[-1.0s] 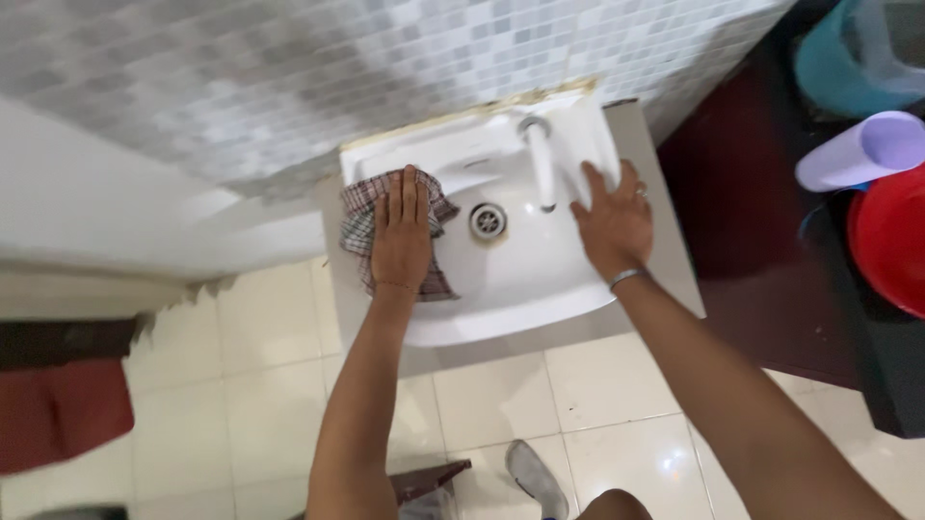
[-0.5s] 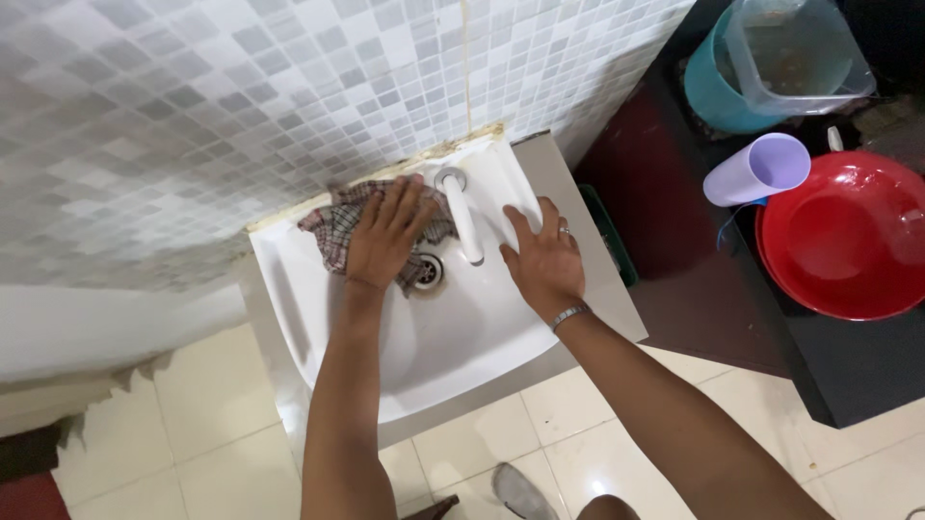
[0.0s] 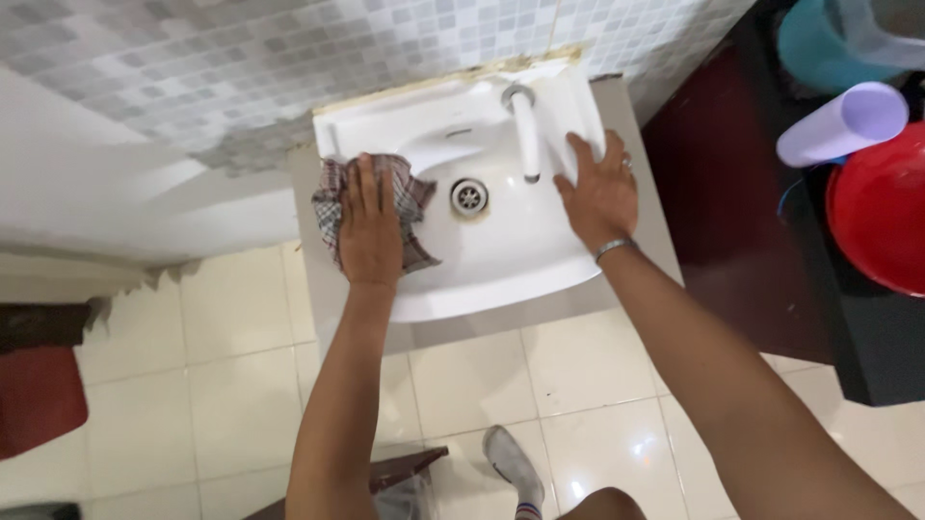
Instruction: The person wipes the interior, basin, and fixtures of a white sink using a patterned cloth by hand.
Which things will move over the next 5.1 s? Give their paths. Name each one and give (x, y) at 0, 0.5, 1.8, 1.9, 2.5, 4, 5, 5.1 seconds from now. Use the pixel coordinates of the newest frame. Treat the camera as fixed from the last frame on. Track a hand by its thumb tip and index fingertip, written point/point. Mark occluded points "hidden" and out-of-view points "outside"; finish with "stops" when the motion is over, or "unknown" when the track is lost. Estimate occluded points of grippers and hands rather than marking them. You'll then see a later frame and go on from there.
checkered cloth: (371, 211) (383, 250) (453, 274) (445, 275) (364, 168) (385, 179) (363, 196) (354, 196)
left hand: (385, 209)/(379, 162) (404, 264)/(404, 251) (478, 282)/(477, 268) (467, 290)/(463, 279) (395, 182)/(358, 144) (421, 209)/(373, 158) (222, 309)/(219, 284) (228, 294)/(226, 267)
right hand: (558, 183)/(573, 135) (561, 183)/(576, 133) (565, 177)/(580, 131) (572, 178)/(586, 130) (574, 179)/(591, 134) (607, 168)/(624, 121) (365, 224)/(359, 159) (362, 254)/(356, 188)

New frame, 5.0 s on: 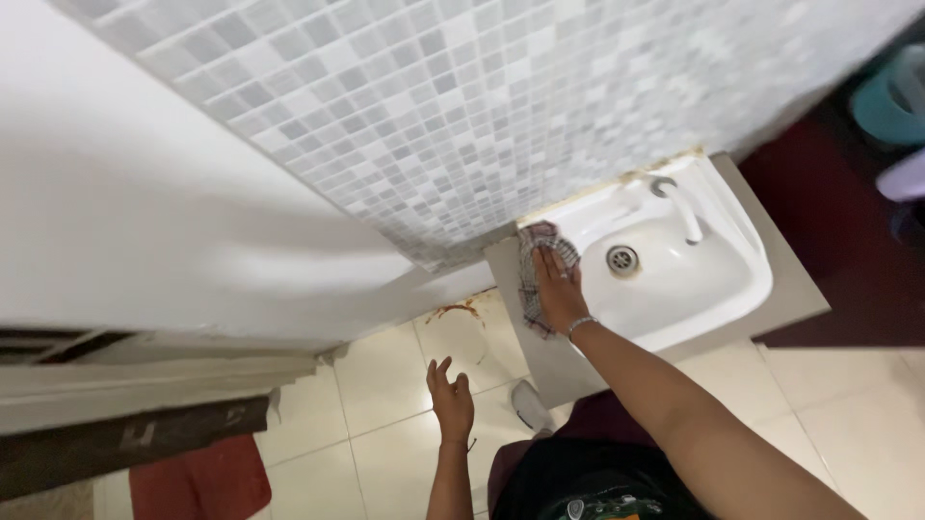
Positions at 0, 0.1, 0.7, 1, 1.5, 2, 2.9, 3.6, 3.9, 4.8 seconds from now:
checkered cloth: (545, 274) (539, 276) (622, 314) (624, 300) (600, 271) (635, 303) (724, 225) (711, 184) (724, 251) (557, 290)
left hand: (461, 375)/(449, 358) (467, 363)/(457, 344) (631, 335)/(628, 329) (626, 313)/(612, 295) (618, 267)/(599, 249) (643, 307)/(632, 304) (753, 219)/(727, 191) (755, 203)/(728, 172) (737, 289)/(715, 269) (541, 366)/(510, 365)
right hand: (548, 294)/(539, 250) (551, 316)/(542, 270) (636, 329)/(642, 317) (633, 307)/(643, 284) (620, 267)/(613, 240) (659, 304)/(651, 287) (757, 208)/(757, 161) (790, 197)/(772, 169) (722, 276)/(711, 265) (549, 313)/(548, 273)

